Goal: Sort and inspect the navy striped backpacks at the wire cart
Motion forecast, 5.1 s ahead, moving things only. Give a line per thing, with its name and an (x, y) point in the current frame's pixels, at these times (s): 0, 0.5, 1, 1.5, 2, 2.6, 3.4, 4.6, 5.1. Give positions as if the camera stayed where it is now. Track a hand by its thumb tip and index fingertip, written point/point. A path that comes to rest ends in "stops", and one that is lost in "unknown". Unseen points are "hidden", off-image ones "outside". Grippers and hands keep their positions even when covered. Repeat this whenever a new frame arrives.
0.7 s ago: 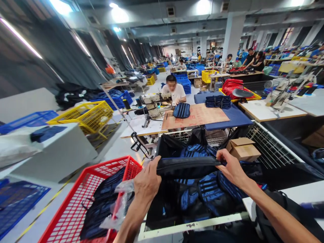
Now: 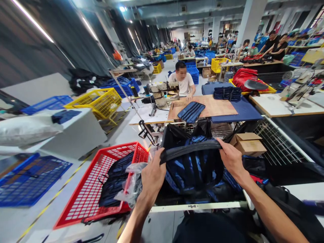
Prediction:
navy striped backpack: (192, 162) (188, 158) (185, 173) (189, 166) (181, 162) (178, 168) (179, 181) hidden (163, 193)
left hand: (162, 159)/(163, 150) (182, 153)/(186, 154) (213, 176)/(214, 178) (168, 152)/(169, 154) (193, 166)/(190, 165) (189, 169)/(185, 169) (158, 168)/(161, 172) outside (138, 241)/(132, 242)
right hand: (222, 147)/(215, 139) (213, 157)/(209, 151) (208, 178)/(206, 169) (207, 178)/(206, 163) (199, 173)/(193, 162) (203, 178)/(197, 172) (204, 184)/(197, 177) unknown

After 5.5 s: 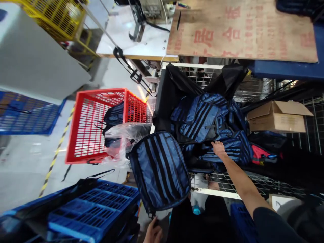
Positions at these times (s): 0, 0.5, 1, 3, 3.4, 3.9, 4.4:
navy striped backpack: (225, 148) (219, 165) (234, 201) (248, 173) (258, 180) (260, 201) (263, 184)
right hand: (210, 149)/(211, 144) (251, 192)/(243, 185) unknown

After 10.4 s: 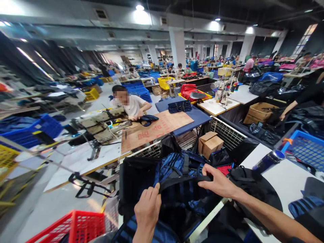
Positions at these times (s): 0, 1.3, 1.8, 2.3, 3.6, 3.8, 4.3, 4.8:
navy striped backpack: (182, 196) (182, 186) (190, 186) (188, 182) (192, 199) (180, 196) (186, 193) (164, 196)
left hand: (153, 192)/(159, 186) (160, 202)/(155, 213) (167, 230)/(162, 222) (142, 224)/(143, 220) (166, 228)/(166, 220) (141, 204)/(146, 196) (139, 194)/(143, 188) (173, 197)/(178, 190)
right hand: (201, 186)/(206, 180) (200, 164)/(191, 158) unknown

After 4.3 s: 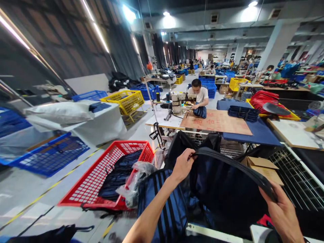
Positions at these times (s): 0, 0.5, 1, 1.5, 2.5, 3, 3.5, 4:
navy striped backpack: (228, 188) (208, 173) (215, 173) (229, 174) (209, 181) (204, 182) (210, 170) (194, 193)
left hand: (194, 156)/(197, 154) (218, 180)/(226, 179) (225, 201)/(223, 192) (207, 193)/(215, 190) (211, 172)/(211, 175) (208, 167)/(206, 170) (225, 195)/(224, 179) (77, 167)/(79, 168)
right hand: (258, 188)/(257, 181) (232, 193)/(229, 186) (233, 183)/(232, 184) (249, 170)/(251, 167) (220, 195)/(216, 180) (215, 193)/(212, 182) (217, 185)/(224, 176) (220, 164)/(222, 161)

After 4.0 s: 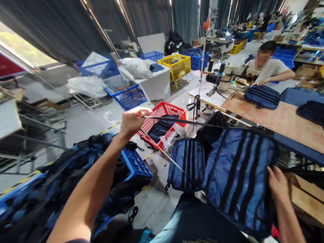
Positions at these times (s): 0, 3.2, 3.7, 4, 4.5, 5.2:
navy striped backpack: (240, 179) (226, 160) stops
navy striped backpack: hidden (249, 205) (259, 198) (260, 196) (271, 204) (320, 229)
left hand: (149, 108)/(149, 110) (234, 185)/(236, 187) (229, 156)/(243, 156) (232, 162)/(245, 161) (266, 186)/(284, 189) (241, 179)/(239, 172)
right hand: (267, 165)/(266, 162) (266, 229)/(270, 228) (290, 232)/(295, 233) (313, 219)/(310, 221) (293, 222)/(281, 192) outside

